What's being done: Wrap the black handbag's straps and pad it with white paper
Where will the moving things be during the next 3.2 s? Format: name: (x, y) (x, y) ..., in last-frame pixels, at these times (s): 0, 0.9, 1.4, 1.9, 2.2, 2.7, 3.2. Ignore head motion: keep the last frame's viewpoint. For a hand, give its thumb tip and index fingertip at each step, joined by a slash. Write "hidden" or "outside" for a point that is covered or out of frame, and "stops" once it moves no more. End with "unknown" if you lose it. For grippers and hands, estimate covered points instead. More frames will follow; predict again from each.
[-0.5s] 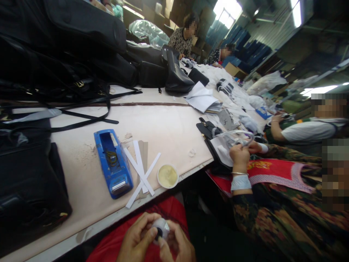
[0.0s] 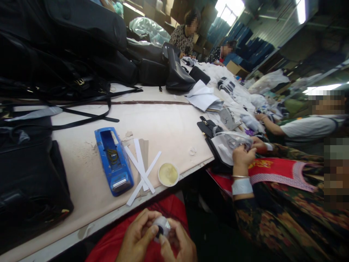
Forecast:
clear tape roll with black core: (161, 228) (161, 224) (153, 231) (145, 225) (149, 219) (151, 218) (149, 217)
left hand: (159, 225)/(162, 218) (159, 220)/(161, 216) (155, 228)/(162, 220) (148, 224)/(158, 207) (146, 212)/(153, 203) (149, 209)/(151, 202) (148, 209)/(152, 203)
right hand: (164, 239)/(165, 224) (162, 234)/(164, 218) (157, 250)/(155, 211) (154, 225)/(144, 211) (158, 223)/(154, 213) (164, 216)/(158, 216) (167, 217)/(159, 211)

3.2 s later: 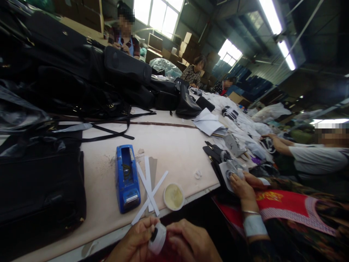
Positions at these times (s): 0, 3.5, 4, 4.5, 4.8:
clear tape roll with black core: (157, 238) (120, 167) (120, 167) (123, 166) (124, 166)
right hand: (175, 241)/(167, 233) (129, 172)/(112, 155) (129, 172)/(118, 158) (128, 171)/(125, 167) (129, 167)/(125, 166)

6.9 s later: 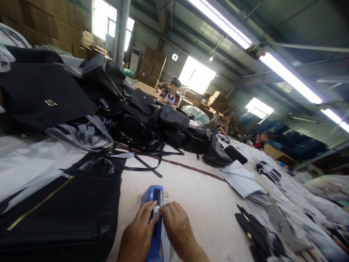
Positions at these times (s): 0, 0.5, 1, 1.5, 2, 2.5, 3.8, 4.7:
left hand: (151, 216)/(156, 203) (153, 218)/(156, 206) (155, 225)/(156, 216) (152, 223)/(156, 217) (150, 223)/(157, 211) (149, 223)/(156, 213) (146, 253)/(157, 242) outside/(159, 257)
right hand: (164, 212)/(160, 215) (165, 212)/(162, 212) (164, 220)/(162, 221) (164, 223)/(162, 227) (165, 227)/(161, 231) (165, 242)/(161, 246) outside outside

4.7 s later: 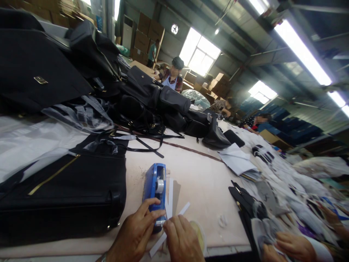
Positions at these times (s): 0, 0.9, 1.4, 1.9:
left hand: (153, 222)/(165, 216) (155, 226)/(166, 220) (155, 227)/(165, 222) (155, 228)/(165, 223)
right hand: (170, 229)/(164, 229) (170, 231)/(165, 234) (169, 237)/(164, 231) (169, 234)/(160, 240)

